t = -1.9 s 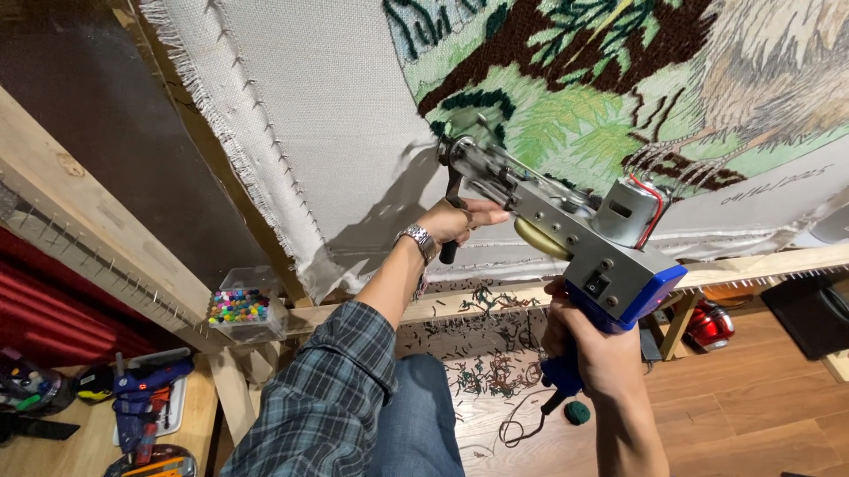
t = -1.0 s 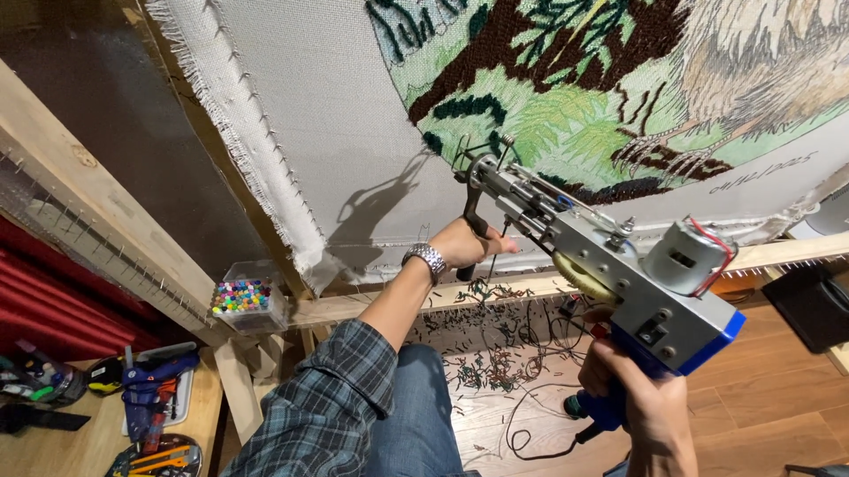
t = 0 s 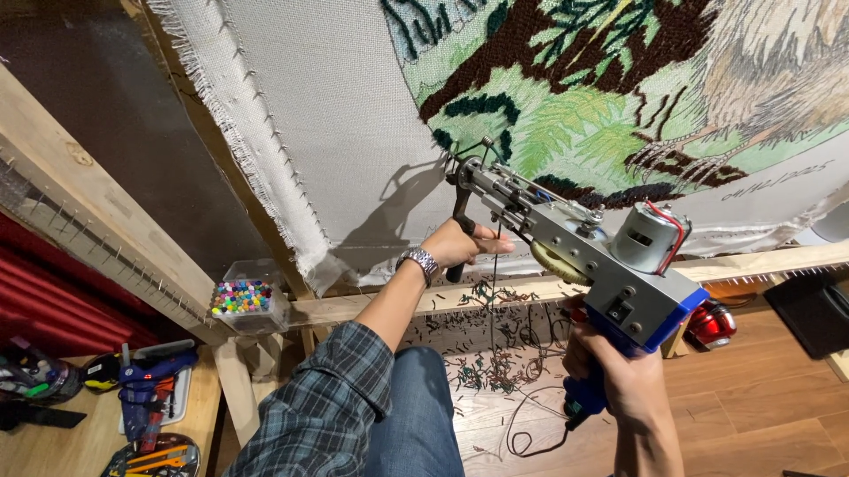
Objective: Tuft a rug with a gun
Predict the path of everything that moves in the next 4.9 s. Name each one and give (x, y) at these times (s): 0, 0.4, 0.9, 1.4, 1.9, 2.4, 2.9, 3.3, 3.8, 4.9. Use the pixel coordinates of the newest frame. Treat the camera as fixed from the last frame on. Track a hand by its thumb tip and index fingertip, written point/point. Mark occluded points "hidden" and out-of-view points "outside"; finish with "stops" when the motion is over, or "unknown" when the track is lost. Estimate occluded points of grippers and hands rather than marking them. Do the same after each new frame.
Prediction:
silver and blue tufting gun: (597, 265) (575, 249) (584, 241) (616, 290) (649, 316) (654, 323) (661, 327) (661, 327) (663, 327) (612, 315)
left hand: (514, 248)/(508, 245) (503, 218)/(495, 217) (507, 207)/(500, 211) (515, 234)/(512, 241) (508, 249)/(500, 219) (429, 136)/(423, 133) (431, 172)/(427, 164) (438, 149)/(430, 143) (443, 148)/(429, 148) (495, 257)/(500, 246)
right hand: (577, 328)/(564, 308) (551, 304)/(546, 296) (557, 299)/(553, 290) (587, 349)/(580, 317) (623, 383)/(615, 357) (629, 384)/(617, 352) (637, 390)/(626, 356) (639, 390)/(625, 357) (641, 391)/(630, 356) (593, 357)/(584, 366)

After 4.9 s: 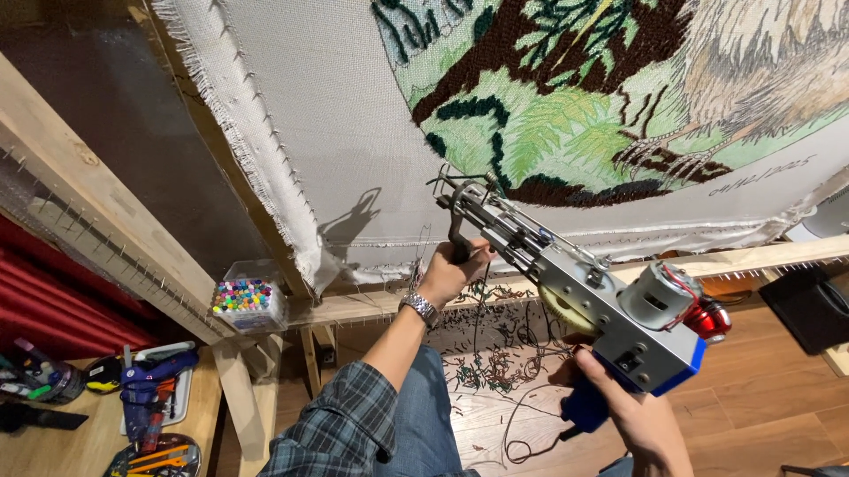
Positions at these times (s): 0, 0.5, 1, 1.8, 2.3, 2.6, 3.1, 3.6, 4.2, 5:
silver and blue tufting gun: (600, 310) (609, 317) (606, 309) (593, 294) (585, 281) (554, 260) (562, 258) (589, 275) (609, 303) (597, 292)
left hand: (486, 257)/(492, 246) (501, 267)/(495, 269) (511, 267)/(500, 254) (502, 254)/(490, 246) (499, 245)/(489, 239) (489, 225)/(484, 224) (488, 220)/(484, 219) (501, 235)/(504, 239) (507, 258)/(510, 261) (499, 260)/(487, 272)
right hand: (580, 350)/(572, 360) (589, 358)/(592, 366) (579, 362)/(580, 347) (570, 345)/(576, 337) (563, 335)/(575, 326) (538, 311)/(556, 301) (540, 311)/(540, 319) (570, 335)/(577, 329) (586, 357)/(590, 349) (577, 343)/(569, 325)

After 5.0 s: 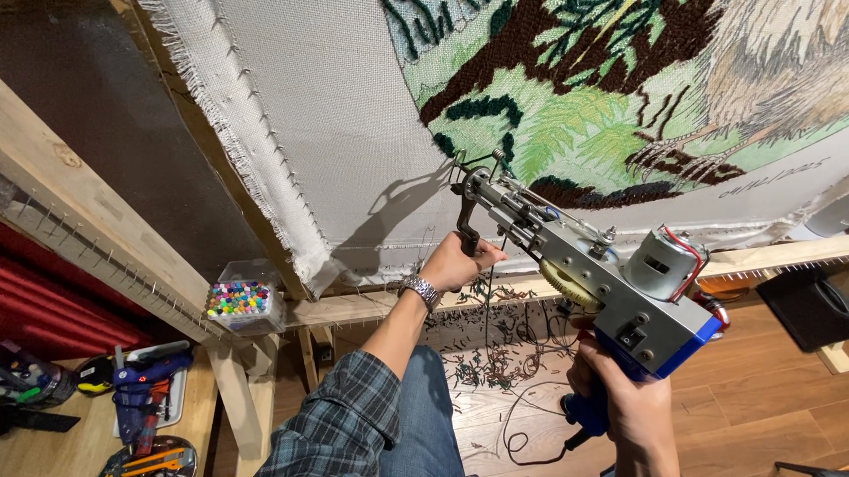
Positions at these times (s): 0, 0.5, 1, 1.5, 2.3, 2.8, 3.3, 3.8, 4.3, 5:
silver and blue tufting gun: (605, 291) (578, 259) (576, 258) (583, 252) (634, 308) (623, 305) (609, 296) (595, 271) (584, 254) (631, 306)
left hand: (503, 257)/(491, 269) (506, 226)/(498, 220) (502, 221)/(484, 212) (502, 217)/(493, 207) (530, 251)/(529, 251) (515, 262)/(511, 262) (517, 265)/(504, 262) (511, 246)/(502, 241) (506, 229)/(494, 215) (527, 243)/(516, 241)
right hand: (584, 344)/(576, 325) (557, 311)/(553, 295) (558, 309)/(562, 317) (560, 304)/(554, 302) (611, 364)/(606, 348) (599, 363)/(595, 343) (590, 354)/(585, 341) (573, 328)/(566, 314) (562, 308)/(555, 306) (606, 362)/(601, 342)

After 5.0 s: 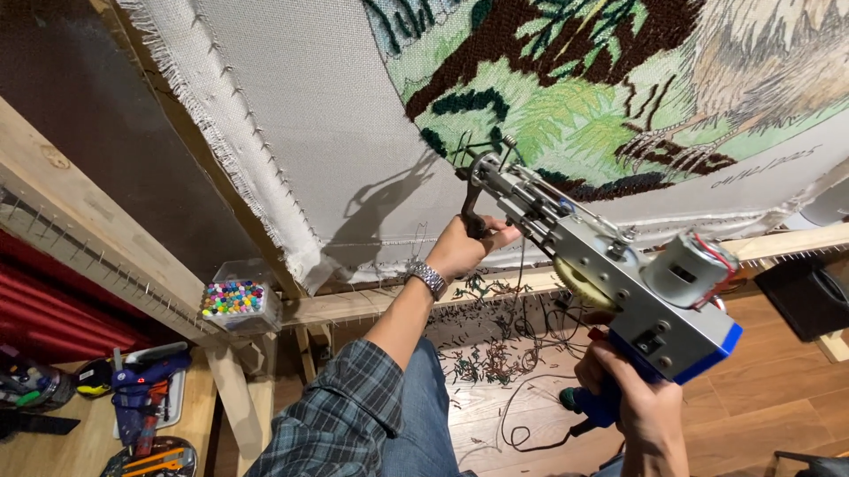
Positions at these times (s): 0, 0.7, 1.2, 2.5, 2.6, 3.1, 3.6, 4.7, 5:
silver and blue tufting gun: (621, 291) (622, 296) (614, 290) (562, 247) (564, 247) (583, 253) (627, 295) (596, 271) (574, 255)
left hand: (518, 232)/(508, 231) (518, 251)/(518, 248) (500, 264)/(486, 261) (503, 216)/(483, 206) (501, 219)/(483, 205) (500, 217)/(486, 204) (521, 251)/(513, 258) (509, 249)/(503, 240) (500, 223)/(492, 217)
right hand: (597, 347)/(592, 328) (602, 354)/(594, 335) (596, 347)/(587, 326) (551, 305)/(556, 312) (549, 301)/(545, 297) (561, 308)/(556, 291) (604, 353)/(605, 342) (578, 328)/(568, 307) (552, 305)/(548, 306)

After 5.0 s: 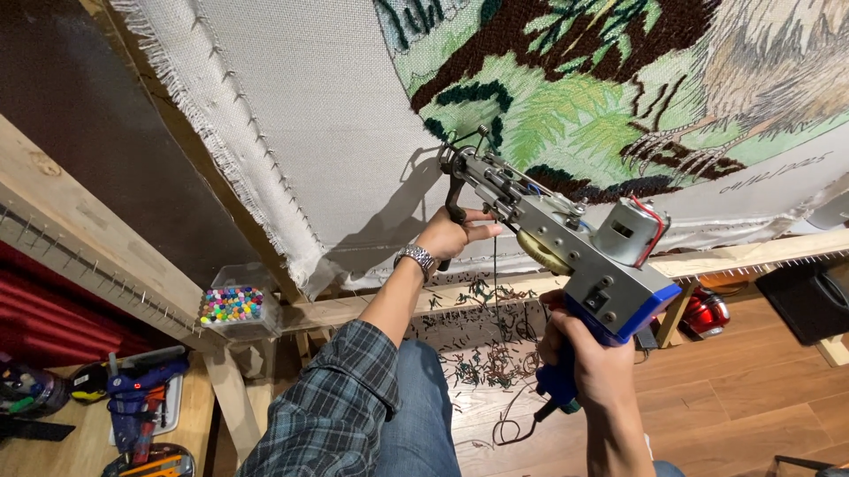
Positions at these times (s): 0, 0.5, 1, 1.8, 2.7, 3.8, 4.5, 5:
silver and blue tufting gun: (577, 260) (579, 253) (632, 300) (603, 276) (594, 253) (609, 287) (564, 252) (568, 252)
left hand: (502, 226)/(493, 219) (503, 219)/(487, 207) (524, 245)/(518, 248) (520, 247)/(508, 241) (512, 222)/(497, 210) (515, 257)/(513, 260) (502, 223)/(490, 217) (503, 223)/(501, 208)
right hand: (556, 312)/(552, 312) (558, 310)/(550, 299) (610, 360)/(608, 358) (587, 338)/(573, 321) (571, 315)/(562, 304) (594, 354)/(580, 330) (551, 314)/(548, 313) (553, 309)/(548, 304)

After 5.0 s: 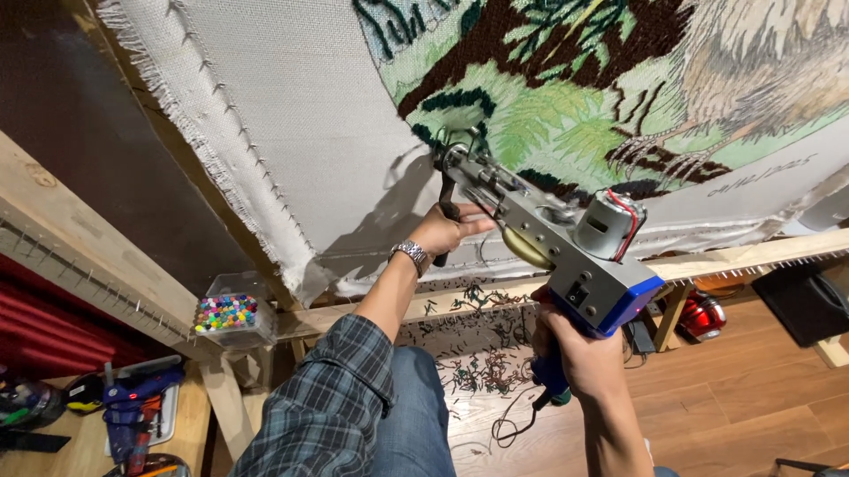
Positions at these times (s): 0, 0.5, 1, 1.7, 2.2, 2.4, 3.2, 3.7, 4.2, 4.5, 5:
silver and blue tufting gun: (558, 253) (594, 291) (640, 320) (631, 328) (618, 328) (619, 328) (610, 325) (612, 321) (612, 324) (614, 323) (608, 307)
left hand: (495, 226)/(493, 211) (502, 236)/(488, 230) (491, 246)/(495, 223) (459, 227)/(456, 225) (505, 272)/(503, 258) (507, 267)/(495, 264) (504, 274)/(493, 288) (495, 281)/(506, 272) (503, 281)/(497, 282) (499, 279)/(496, 280) (504, 272)/(493, 274)
right hand: (544, 308)/(539, 304) (574, 344)/(586, 345) (619, 369)/(623, 351) (613, 383)/(612, 364) (601, 385)/(599, 370) (603, 383)/(607, 382) (595, 379)/(587, 355) (595, 374)/(588, 350) (594, 376)/(585, 352) (595, 372)/(586, 351) (591, 363)/(579, 342)

